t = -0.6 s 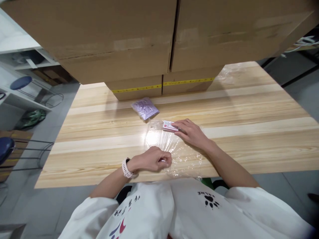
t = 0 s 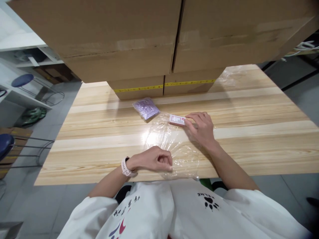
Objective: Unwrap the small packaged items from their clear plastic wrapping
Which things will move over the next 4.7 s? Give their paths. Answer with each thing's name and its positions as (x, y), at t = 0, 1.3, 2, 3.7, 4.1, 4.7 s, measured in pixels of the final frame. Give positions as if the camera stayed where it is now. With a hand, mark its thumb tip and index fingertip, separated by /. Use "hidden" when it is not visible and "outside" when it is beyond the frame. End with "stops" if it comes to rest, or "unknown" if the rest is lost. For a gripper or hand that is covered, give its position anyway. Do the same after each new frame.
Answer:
red and white small boxes in clear plastic wrap: (178, 121) (181, 128) (180, 127) (168, 141) (156, 128) (167, 133)
left hand: (173, 167)/(170, 165) (170, 156)/(169, 150) (166, 142)/(162, 138) (166, 138)/(170, 135) (151, 125)/(156, 124) (165, 136)/(164, 130)
right hand: (185, 121)/(184, 117) (179, 132)/(179, 123) (178, 130)/(177, 123) (173, 138)/(170, 125) (175, 135)/(163, 126) (167, 137)/(166, 133)

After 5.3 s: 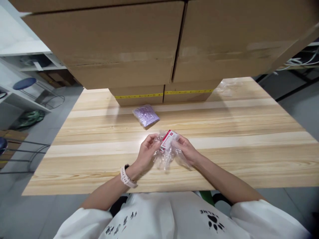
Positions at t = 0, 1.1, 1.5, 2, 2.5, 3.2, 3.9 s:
red and white small boxes in clear plastic wrap: (169, 140) (165, 147) (166, 147) (167, 146) (168, 144) (170, 151) (171, 141)
left hand: (162, 142)/(160, 138) (171, 167)/(159, 126) (172, 162)/(160, 128) (165, 149)/(164, 138) (172, 161)/(166, 135) (170, 165)/(172, 145) (165, 149)/(164, 136)
right hand: (171, 141)/(167, 135) (172, 146)/(163, 140) (173, 146)/(163, 141) (173, 145)/(166, 142) (172, 144)/(166, 142) (174, 146)/(167, 149) (173, 141)/(167, 140)

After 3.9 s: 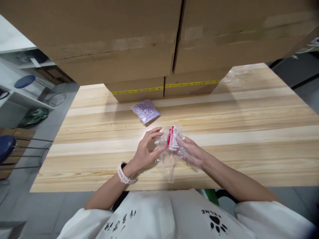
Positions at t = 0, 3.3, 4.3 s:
purple packets in clear plastic wrap: (147, 112) (148, 112) (157, 123)
left hand: (166, 148)/(164, 134) (158, 124)/(153, 104) (152, 120)/(151, 125)
right hand: (174, 139)/(168, 138) (200, 123)/(197, 121) (170, 163)/(161, 166)

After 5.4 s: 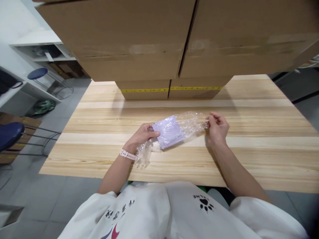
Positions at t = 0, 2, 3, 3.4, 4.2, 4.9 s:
purple packets in clear plastic wrap: (168, 131) (178, 130) (182, 127) (179, 126) (177, 130) (177, 130)
left hand: (163, 136)/(160, 131) (165, 125)/(165, 131) (136, 115)/(129, 110) (179, 142)/(179, 127) (174, 140)/(173, 129) (174, 140)/(173, 129)
right hand: (210, 114)/(211, 114) (184, 127)/(180, 125) (186, 128)/(189, 121) (180, 132)/(182, 129) (216, 120)/(220, 115) (225, 153)/(230, 158)

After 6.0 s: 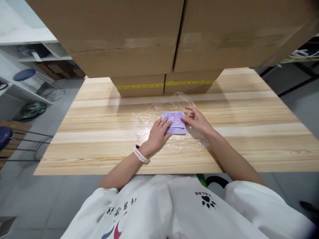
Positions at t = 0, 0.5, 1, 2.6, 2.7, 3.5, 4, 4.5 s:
purple packets in clear plastic wrap: (174, 123) (175, 122) (183, 124) (181, 117) (183, 113) (238, 84) hidden hidden
right hand: (179, 118)/(181, 110) (175, 119)/(178, 116) (186, 124)/(189, 118) (207, 110)/(180, 113) (204, 117)/(186, 114) (239, 86)/(250, 84) unknown

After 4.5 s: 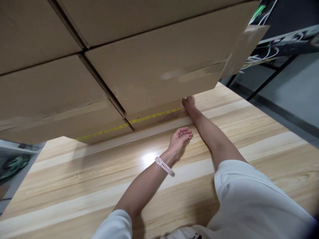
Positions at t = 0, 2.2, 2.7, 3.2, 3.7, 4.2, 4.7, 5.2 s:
gold-brown item in clear plastic wrap: hidden hidden (124, 162) (131, 156) (112, 156) (123, 189) (142, 178) (135, 182)
pink and white item in clear plastic wrap: hidden hidden (131, 178) (129, 180) (146, 154) (152, 148) stops
left hand: (192, 135)/(188, 129) (78, 156)/(83, 151) (130, 165)/(131, 152) (132, 176)/(130, 152) (108, 165)/(110, 154) (117, 184)/(121, 180) (132, 185)/(129, 176) (91, 194)/(86, 191)
right hand: (182, 93)/(182, 93) (66, 171)/(64, 158) (126, 175)/(124, 155) (134, 185)/(130, 166) (149, 160)/(144, 153) (136, 185)/(135, 176) (150, 166)/(153, 159) (171, 173)/(177, 163)

